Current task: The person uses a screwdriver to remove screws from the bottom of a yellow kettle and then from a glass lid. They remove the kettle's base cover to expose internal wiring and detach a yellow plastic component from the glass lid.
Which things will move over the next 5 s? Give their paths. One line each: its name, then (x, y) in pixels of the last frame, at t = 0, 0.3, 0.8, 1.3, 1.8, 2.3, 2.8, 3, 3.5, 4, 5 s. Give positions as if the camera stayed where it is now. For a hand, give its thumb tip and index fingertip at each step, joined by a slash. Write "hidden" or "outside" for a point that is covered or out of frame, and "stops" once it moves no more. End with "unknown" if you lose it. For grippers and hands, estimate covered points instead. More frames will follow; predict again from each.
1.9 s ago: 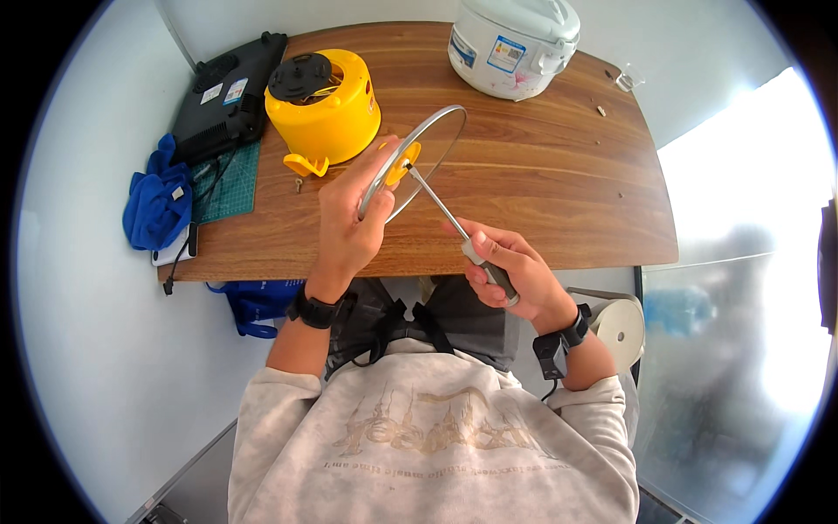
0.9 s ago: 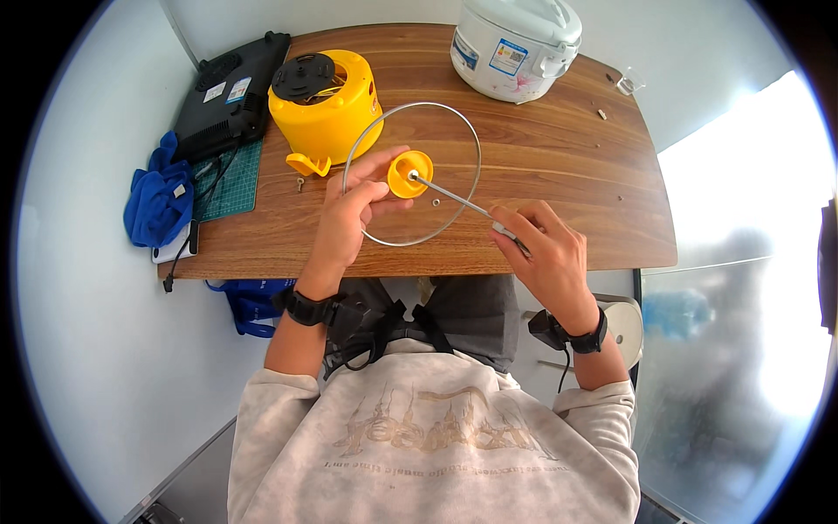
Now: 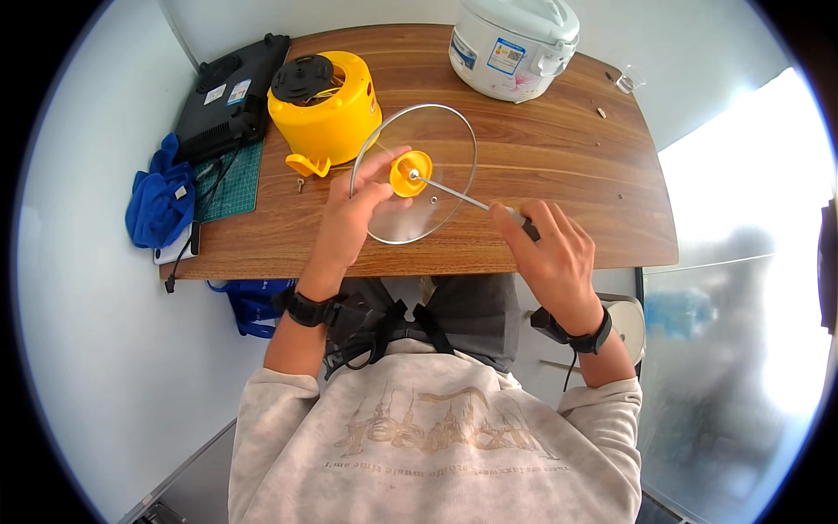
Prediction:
gray-handled screwdriver: (490, 208) (483, 219) (470, 237) (491, 233) (496, 226) (496, 223) (496, 230) (496, 231) (497, 231) (495, 231) (473, 243)
left hand: (385, 184)/(404, 151) (396, 193)/(410, 159) (394, 197)/(405, 154) (392, 189)/(411, 153) (388, 193)/(411, 154) (381, 183)/(414, 156) (378, 169)/(410, 151) (377, 169)/(409, 150) (375, 171)/(405, 144) (378, 172)/(414, 153) (395, 204)/(411, 156)
right hand: (520, 234)/(500, 206) (499, 244)/(488, 215) (471, 239)/(457, 238) (497, 235)/(474, 228) (495, 249)/(496, 226) (506, 243)/(509, 216) (504, 250)/(505, 220) (504, 249)/(505, 219) (504, 251)/(507, 219) (502, 251)/(505, 218) (487, 239)/(465, 249)

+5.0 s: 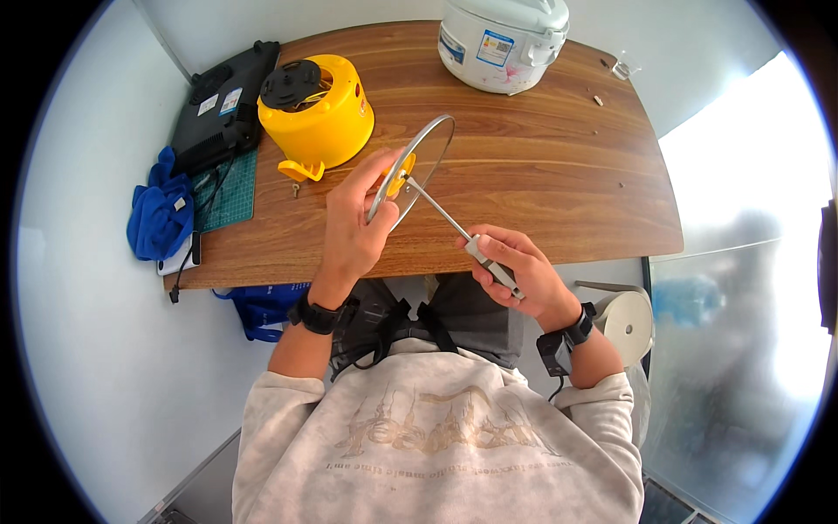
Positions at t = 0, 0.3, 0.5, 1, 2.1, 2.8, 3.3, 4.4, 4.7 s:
glass lid with yellow knob: (410, 173) (411, 178) (418, 172) (416, 171) (417, 187) (408, 185) (407, 185) (408, 192) (411, 197)
gray-handled screwdriver: (469, 241) (468, 243) (477, 241) (499, 224) (493, 216) (476, 240) (520, 197) (483, 193) (480, 193)
left hand: (387, 205)/(402, 156) (387, 213)/(404, 160) (392, 199)/(412, 153) (373, 175)/(408, 145) (391, 202)/(416, 169) (382, 200)/(402, 162) (363, 183)/(400, 160) (394, 190)/(406, 176) (396, 194)/(408, 181)
right hand: (483, 235)/(461, 247) (485, 235)/(458, 250) (494, 235)/(465, 248) (511, 249)/(504, 221) (528, 243)/(501, 214) (482, 247)/(468, 235) (510, 214)/(508, 203) (451, 202)/(458, 197) (449, 205)/(456, 200)

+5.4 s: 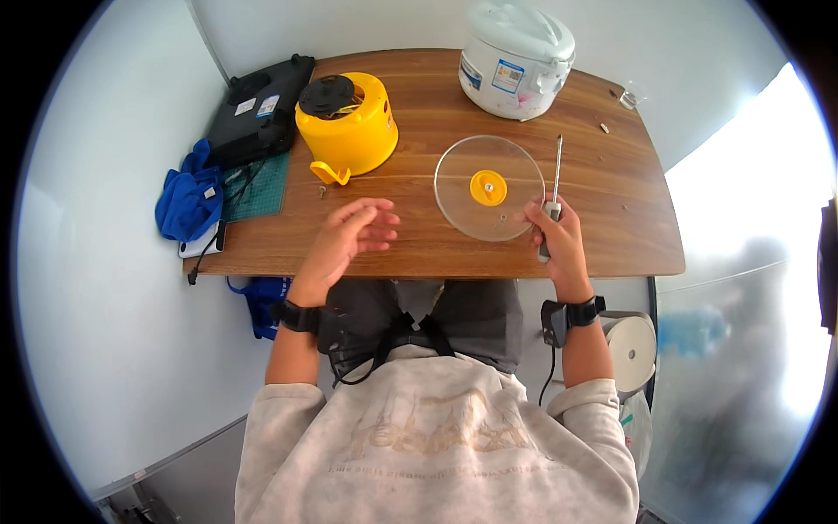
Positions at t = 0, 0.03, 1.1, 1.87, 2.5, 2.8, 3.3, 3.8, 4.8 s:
glass lid with yellow knob: (490, 187) (493, 186) (558, 167) stops
gray-handled screwdriver: (555, 200) (558, 199) (602, 200) (542, 169) (505, 143) (499, 139) (504, 123) (482, 97) (460, 111)
yellow kettle body: (348, 126) (348, 126) (348, 126) (356, 126) (428, 157) stops
round black base cover: (326, 96) (326, 96) (326, 96) (333, 96) (417, 128) (421, 125) (431, 111) (428, 117) (426, 137)
left hand: (371, 206)/(390, 205) (364, 207)/(383, 205) (307, 173)/(309, 166) (337, 99)/(316, 86) (417, 150)/(390, 113) (419, 149)/(398, 108) (407, 127)/(406, 111) (399, 136)/(417, 119) (413, 159)/(420, 138)
right hand: (530, 203)/(533, 202) (535, 203)/(537, 203) (590, 193)/(590, 198) (523, 180)/(527, 177) (487, 153)/(492, 140) (482, 151)/(486, 137) (481, 135)/(480, 126) (456, 115)/(461, 111) (446, 132)/(461, 111)

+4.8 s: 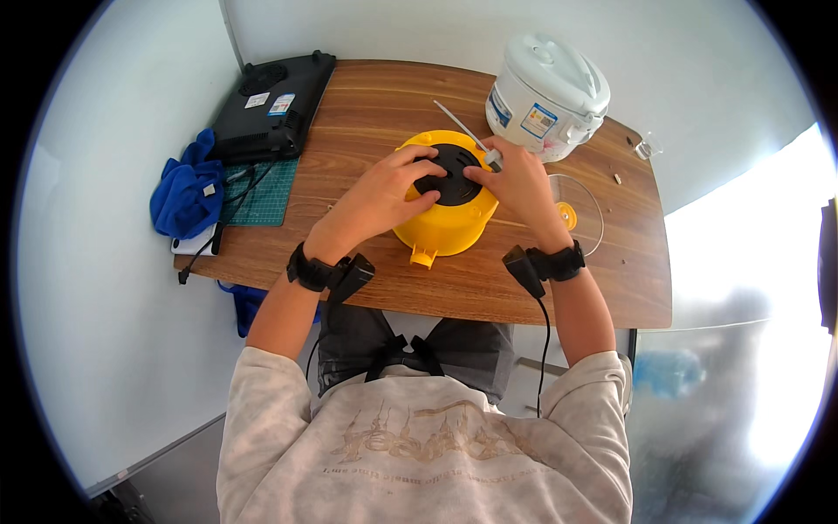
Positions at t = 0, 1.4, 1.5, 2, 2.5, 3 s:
gray-handled screwdriver: (484, 149) (484, 150) (484, 150) (483, 150) (482, 161) (487, 193)
yellow kettle body: (444, 196) (443, 197) (441, 197) (442, 196) (441, 206) (442, 234)
round black base cover: (448, 174) (449, 175) (448, 175) (447, 174) (444, 186) (443, 218)
small metal screw: (330, 207) hidden hidden hidden hidden (432, 218)
left hand: (431, 197)/(441, 174) (335, 219)/(333, 206) (333, 218)/(332, 206) (337, 225)/(338, 216) (378, 191)/(378, 189) (426, 210)/(428, 206)
right hand: (467, 171)/(485, 149) (473, 173)/(486, 154) (472, 173)/(485, 154) (471, 174)/(484, 156) (470, 186)/(484, 167) (470, 215)/(484, 196)

